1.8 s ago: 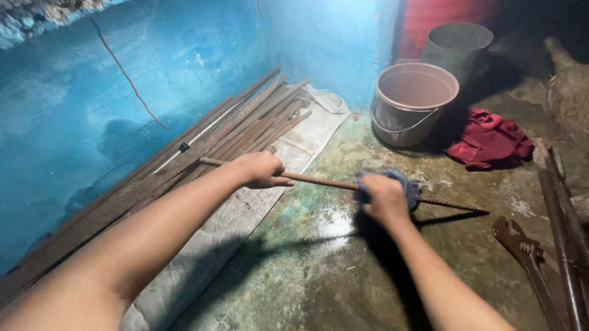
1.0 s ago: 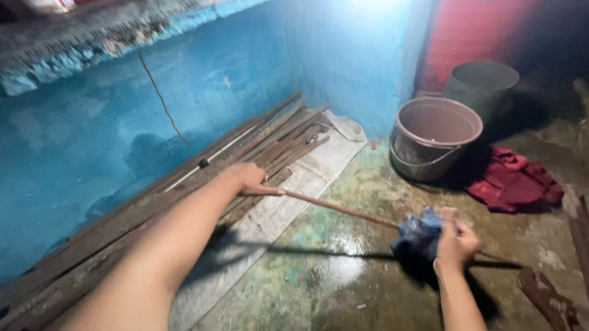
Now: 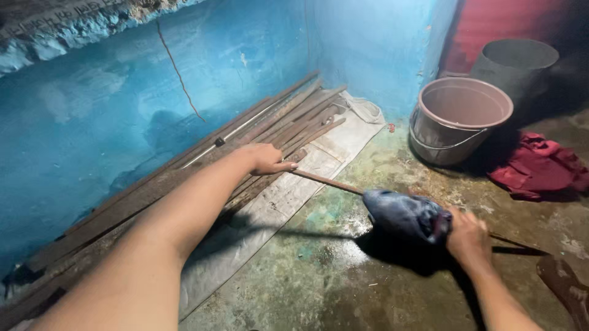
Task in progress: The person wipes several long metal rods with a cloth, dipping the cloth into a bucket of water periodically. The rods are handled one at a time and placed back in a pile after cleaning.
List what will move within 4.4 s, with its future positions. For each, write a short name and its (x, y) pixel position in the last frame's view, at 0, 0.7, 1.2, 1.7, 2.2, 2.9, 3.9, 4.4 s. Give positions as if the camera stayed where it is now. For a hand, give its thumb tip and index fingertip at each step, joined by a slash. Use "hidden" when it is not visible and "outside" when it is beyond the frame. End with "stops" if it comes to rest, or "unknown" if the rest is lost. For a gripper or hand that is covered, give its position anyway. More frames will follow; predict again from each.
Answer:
blue patterned cloth: (407, 217) (300, 180) (329, 176) (317, 165) (286, 165) (314, 193) (355, 156) (374, 135)
thin ribbed metal rod: (387, 199) (397, 204) (391, 199) (407, 198) (391, 198) (391, 200) (385, 172) (372, 156)
left hand: (296, 168)/(267, 170) (293, 151)/(307, 135) (304, 172)/(295, 159) (375, 188)/(363, 150) (280, 157)/(283, 148) (328, 172)/(325, 170) (345, 141)/(355, 149) (353, 93)/(372, 121)
right hand: (447, 221)/(445, 206) (296, 171)/(299, 162) (373, 205)/(381, 168) (370, 185)/(377, 182) (366, 192)/(372, 185) (367, 198)/(377, 198) (369, 159)/(372, 156) (358, 135)/(395, 103)

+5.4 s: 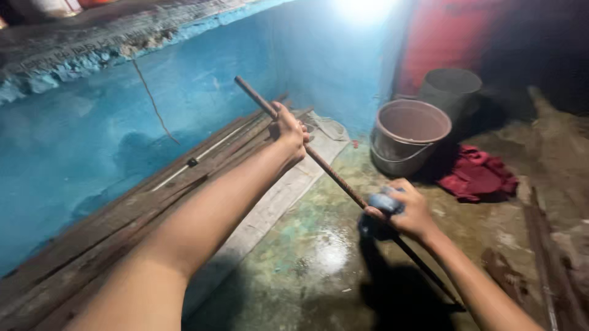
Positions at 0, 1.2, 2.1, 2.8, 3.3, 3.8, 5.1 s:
blue patterned cloth: (383, 210) (561, 320) outside (576, 247) (440, 214) (329, 196) (335, 212)
thin ribbed metal rod: (345, 188) (550, 240) (559, 310) (559, 317) hidden hidden hidden
thick rusty metal rod: hidden (251, 192) (251, 192) (251, 192) (251, 192) (251, 192) (235, 238)
left hand: (273, 99)/(290, 120) (541, 247)/(528, 240) (529, 274)/(518, 272) (514, 289)/(522, 280) (421, 196)/(424, 197) (251, 195)/(248, 187) (239, 202)/(244, 189)
right hand: (371, 212)/(379, 196) (535, 271)/(531, 257) (547, 304)/(549, 295) (569, 192)/(579, 187) (442, 199)/(436, 186) (319, 183)/(316, 179) (272, 223)/(264, 208)

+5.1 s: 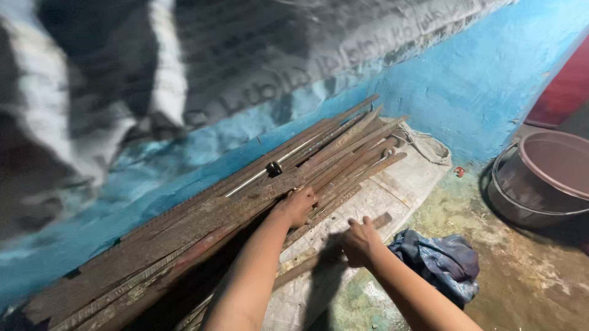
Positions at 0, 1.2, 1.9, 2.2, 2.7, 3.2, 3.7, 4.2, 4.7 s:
blue patterned cloth: (440, 263) (440, 263) (440, 263) (588, 317) (502, 265) (477, 284) (472, 286) (471, 271) (508, 255)
thick rusty metal rod: (299, 267) (290, 305) (359, 330) (398, 325) (405, 324) (408, 324) (411, 320) (410, 279) (425, 271)
left hand: (307, 220)/(316, 205) (324, 262)/(322, 246) (372, 313)/(363, 281) outside/(395, 304) outside/(394, 310) outside/(393, 315) (404, 327)/(387, 322) (414, 273)/(386, 291) (421, 268)/(390, 280)
right hand: (347, 257)/(338, 234) (336, 284)/(323, 269) (463, 306)/(446, 284) (502, 316)/(512, 273) (487, 270)/(496, 269) (503, 287)/(506, 273) (501, 312)/(499, 275) (450, 293)/(443, 272) (520, 283)/(513, 254)

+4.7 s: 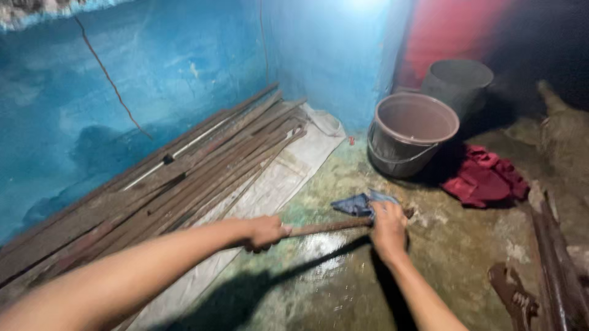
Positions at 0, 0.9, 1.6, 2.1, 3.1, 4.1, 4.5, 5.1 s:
blue patterned cloth: (366, 205) (375, 246) (308, 220) (378, 235) (338, 213) (302, 234) (306, 242) (224, 233)
thick rusty metal rod: (296, 231) (347, 234) (359, 230) (350, 229) (350, 233) (345, 239) (348, 240) (354, 229)
left hand: (292, 229)/(271, 244) (243, 246)/(233, 237) (255, 230)/(242, 223) (245, 234)/(234, 226) (242, 233)/(232, 234) (287, 218)/(291, 198) (290, 249)/(298, 222) (222, 235)/(222, 212)
right hand: (380, 226)/(371, 203) (383, 241)/(384, 233) (308, 225)/(298, 204) (355, 236)/(352, 210) (338, 229)/(333, 206) (308, 236)/(317, 233) (308, 234)/(319, 230) (332, 235)/(337, 219)

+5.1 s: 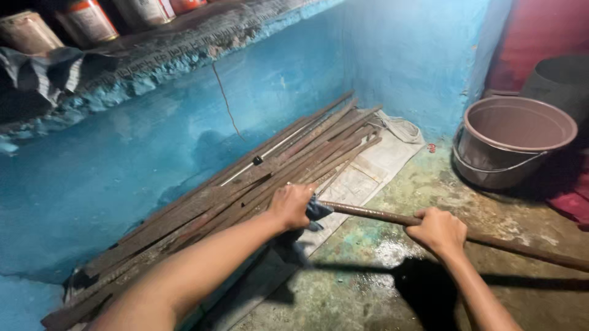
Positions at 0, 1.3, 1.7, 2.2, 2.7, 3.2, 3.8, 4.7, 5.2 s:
blue patterned cloth: (308, 216) (396, 233) (393, 221) (375, 227) (526, 259) (553, 255) (499, 249) (423, 280) (430, 274)
thick rusty metal rod: (437, 227) (461, 249) (449, 239) (452, 231) (452, 232) (453, 226) (443, 229) (436, 209) (438, 192)
left hand: (307, 218)/(308, 197) (371, 234)/(366, 206) (342, 239)/(328, 232) (339, 232)/(327, 229) (337, 231)/(325, 226) (332, 217)/(323, 212) (334, 219)/(325, 216) (348, 196)/(333, 189) (359, 179)/(353, 167)
right hand: (411, 231)/(417, 216) (412, 232)/(422, 234) (410, 225)/(414, 207) (388, 225)/(383, 212) (588, 268)/(575, 250) (566, 278)/(578, 246) (446, 240)/(453, 228) (420, 252)/(425, 256) (512, 208)/(499, 210)

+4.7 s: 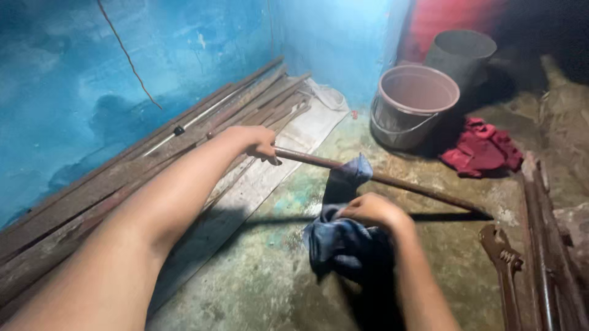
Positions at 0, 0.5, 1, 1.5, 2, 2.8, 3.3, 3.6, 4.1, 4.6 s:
blue patterned cloth: (345, 237) (351, 231) (367, 233) (367, 233) (367, 233) (367, 233) (367, 233) (367, 233) (349, 210) (468, 67)
thick rusty metal rod: (354, 171) (356, 155) (383, 159) (506, 139) (567, 210) (547, 272) (539, 275) (547, 255) (547, 255) hidden
left hand: (276, 166)/(261, 160) (285, 147)/(278, 136) (295, 155)/(287, 146) (465, 239)/(447, 248) (502, 219)/(489, 224) (482, 241)/(472, 231) (461, 216)/(456, 210) (390, 204)/(387, 197) (334, 223)/(343, 199) (443, 95)/(429, 65)
right hand: (342, 213)/(347, 216) (413, 168)/(404, 169) (453, 158)/(443, 165) (545, 52)/(527, 81) (551, 145)/(554, 170) (528, 236)/(542, 247) (517, 237)/(526, 242) (427, 234)/(440, 224) (359, 215)/(352, 204) (466, 85)/(462, 67)

